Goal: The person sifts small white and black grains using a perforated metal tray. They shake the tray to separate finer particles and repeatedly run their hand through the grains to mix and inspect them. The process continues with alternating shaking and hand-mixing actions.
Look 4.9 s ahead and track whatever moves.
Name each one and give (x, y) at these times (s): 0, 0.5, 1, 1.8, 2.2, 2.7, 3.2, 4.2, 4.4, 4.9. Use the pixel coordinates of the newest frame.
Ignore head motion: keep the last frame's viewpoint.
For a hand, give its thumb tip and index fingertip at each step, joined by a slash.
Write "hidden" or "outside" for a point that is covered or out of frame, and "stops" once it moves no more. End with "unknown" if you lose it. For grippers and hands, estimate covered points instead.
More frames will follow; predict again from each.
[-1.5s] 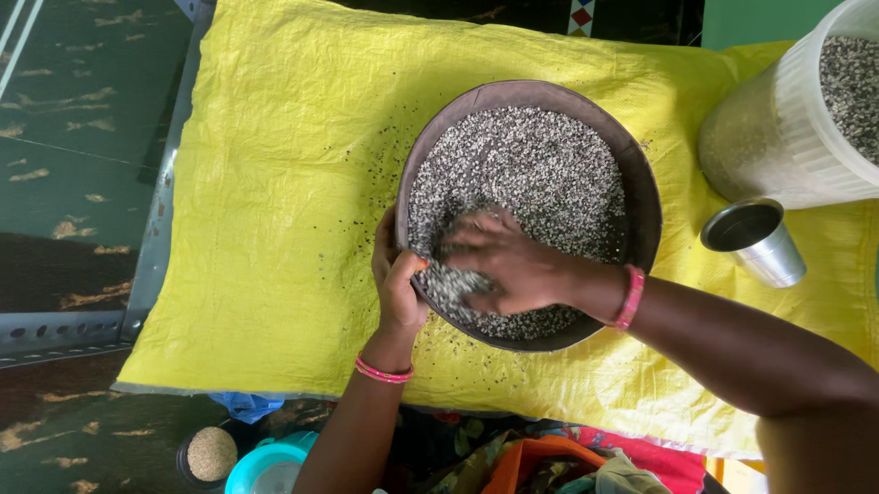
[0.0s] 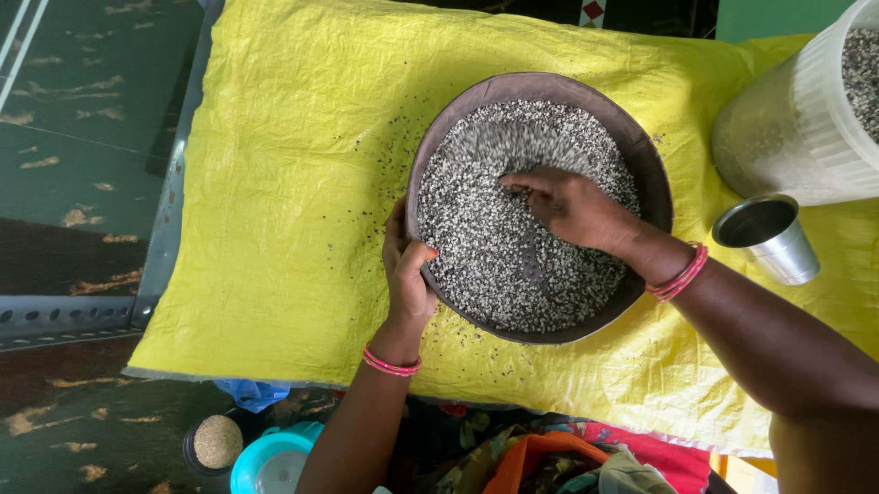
right hand: (531, 190)/(502, 178) (437, 189)/(443, 140) (574, 253)/(537, 261) (473, 316)/(441, 258) (460, 220)/(427, 179) (533, 249)/(518, 187) (482, 262)/(448, 224) (538, 184)/(527, 136) (584, 207)/(583, 158) (595, 272)/(572, 283)

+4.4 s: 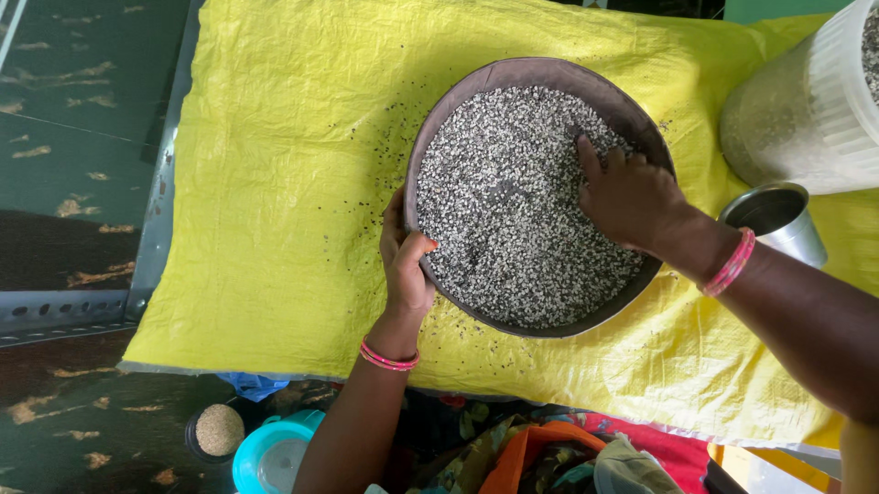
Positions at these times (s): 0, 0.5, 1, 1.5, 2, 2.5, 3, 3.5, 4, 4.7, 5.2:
left hand: (427, 241)/(413, 182) (424, 239)/(412, 181) (421, 243)/(408, 183) (425, 240)/(412, 182) (422, 240)/(409, 184) (424, 241)/(411, 182) (424, 241)/(411, 180) (424, 242)/(410, 183) (424, 237)/(413, 177) (413, 218)/(411, 176) (413, 217)/(410, 175)
right hand: (588, 196)/(587, 145) (598, 263)/(574, 275) (525, 228)/(490, 199) (435, 178)/(451, 116) (570, 306)/(519, 307) (517, 171)/(537, 98) (485, 306)/(444, 258) (487, 186)/(460, 140) (541, 249)/(539, 197) (512, 312)/(479, 301) (495, 175)/(489, 110)

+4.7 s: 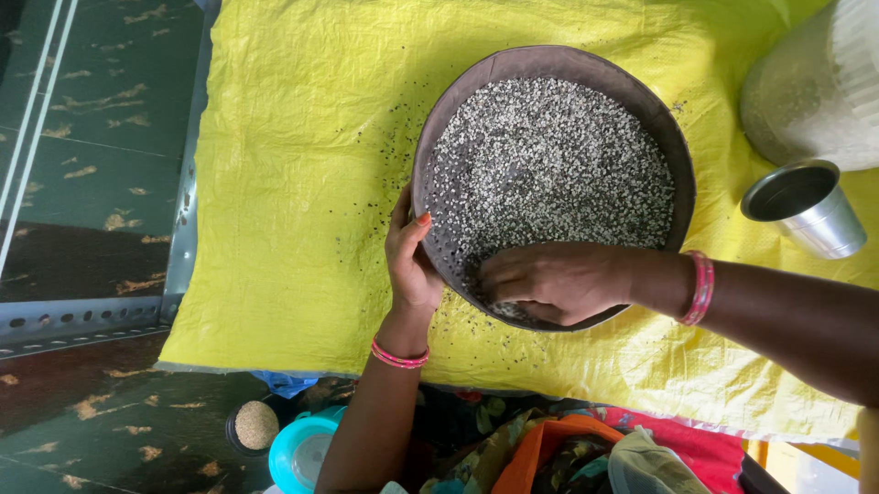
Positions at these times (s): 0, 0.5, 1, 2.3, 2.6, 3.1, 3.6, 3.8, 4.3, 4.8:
left hand: (420, 221)/(419, 178) (420, 220)/(417, 177) (431, 219)/(427, 180) (436, 230)/(428, 177) stops
right hand: (524, 311)/(490, 301) (502, 172)/(494, 107) (532, 326)/(484, 295) (598, 211)/(595, 199) (555, 237)/(538, 188) (583, 300)/(557, 305) (542, 150)/(513, 129) (467, 272)/(449, 214) (615, 213)/(570, 233) (554, 124)/(543, 83)

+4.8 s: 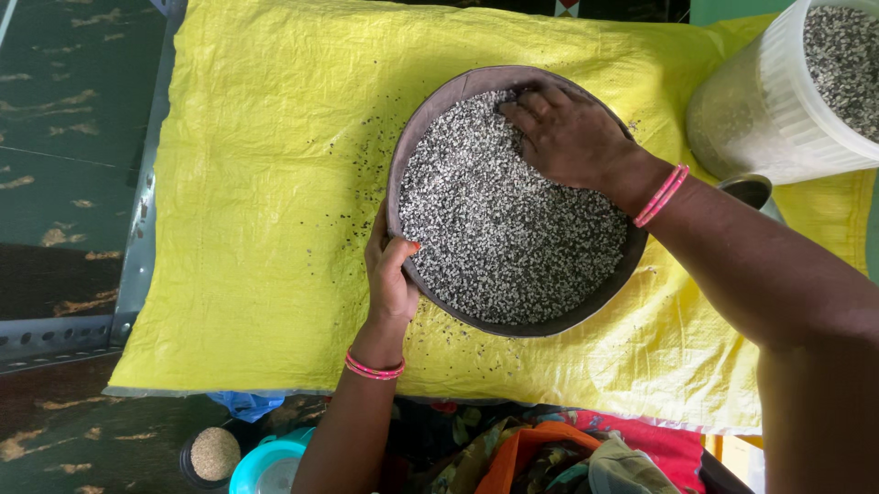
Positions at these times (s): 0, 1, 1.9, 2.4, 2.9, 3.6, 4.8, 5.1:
round perforated metal sieve tray with grains: (519, 200) (521, 201) (521, 198) (522, 202) (522, 204) (520, 203) (540, 212) (511, 205)
right hand: (521, 142)/(510, 104) (595, 222)/(594, 185) (536, 267)/(497, 270) (453, 299)/(425, 253) (550, 215)/(533, 205) (460, 291)/(432, 245) (660, 176)/(639, 138) (642, 179)/(625, 149)

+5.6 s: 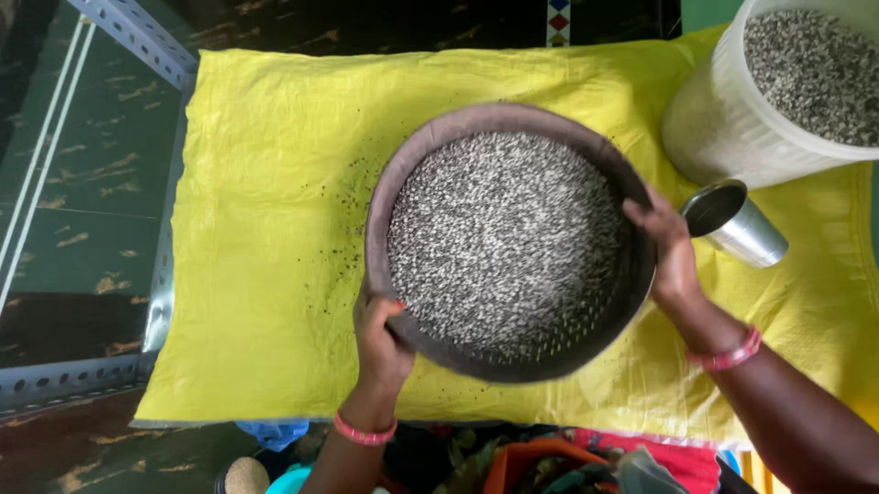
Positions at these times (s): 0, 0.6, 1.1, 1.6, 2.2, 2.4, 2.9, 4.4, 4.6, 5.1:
round perforated metal sieve tray with grains: (510, 243) (432, 204) (449, 233) (484, 240) (461, 171) (463, 236) (502, 234) (482, 161) (468, 245) (494, 256)
left hand: (376, 280)/(384, 243) (331, 269)/(348, 237) (338, 271)/(353, 243) (357, 282)/(358, 240) (346, 223)/(351, 194) (341, 278)/(344, 230) (370, 287)/(362, 240) (362, 219)/(365, 201) (347, 302)/(347, 259) (369, 317)/(363, 275)
right hand: (622, 187)/(608, 154) (562, 192)/(556, 147) (580, 214)/(571, 168) (601, 202)/(588, 158) (590, 154)/(571, 130) (588, 207)/(575, 165) (614, 178)/(597, 146) (607, 126)/(589, 104) (595, 220)/(585, 175) (621, 215)/(604, 172)

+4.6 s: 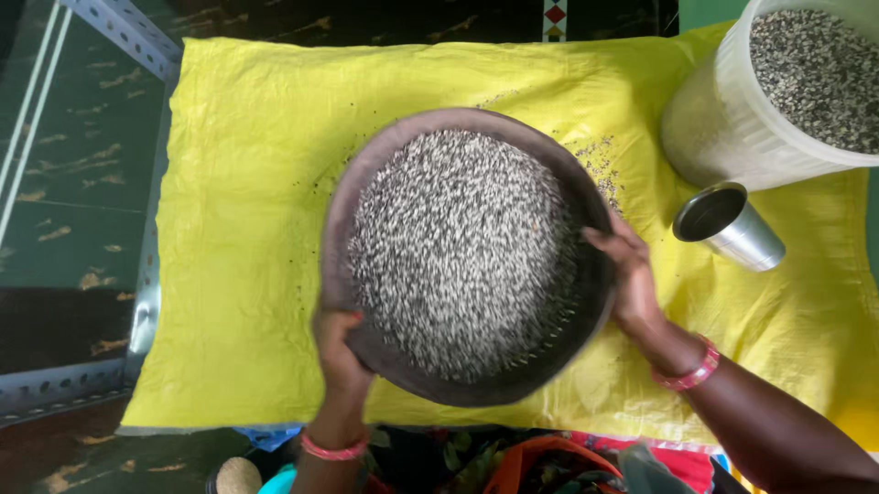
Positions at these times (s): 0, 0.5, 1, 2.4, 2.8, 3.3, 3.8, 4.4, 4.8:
round perforated metal sieve tray with grains: (468, 257) (493, 269) (498, 265) (494, 277) (456, 262) (489, 260) (482, 250) (507, 185) (520, 220)
left hand: (346, 307)/(348, 265) (366, 323)/(363, 281) (375, 322)/(366, 259) (367, 326)/(365, 277) (330, 300)/(335, 274) (360, 314)/(358, 279) (356, 315)/(349, 263) (371, 257)/(364, 214) (387, 285)/(378, 233)
right hand: (593, 238)/(584, 195) (618, 235)/(603, 193) (617, 232)/(601, 192) (607, 233)/(598, 197) (580, 243)/(575, 201) (609, 239)/(602, 194) (603, 229)/(595, 181) (629, 156)/(599, 142) (637, 186)/(612, 161)

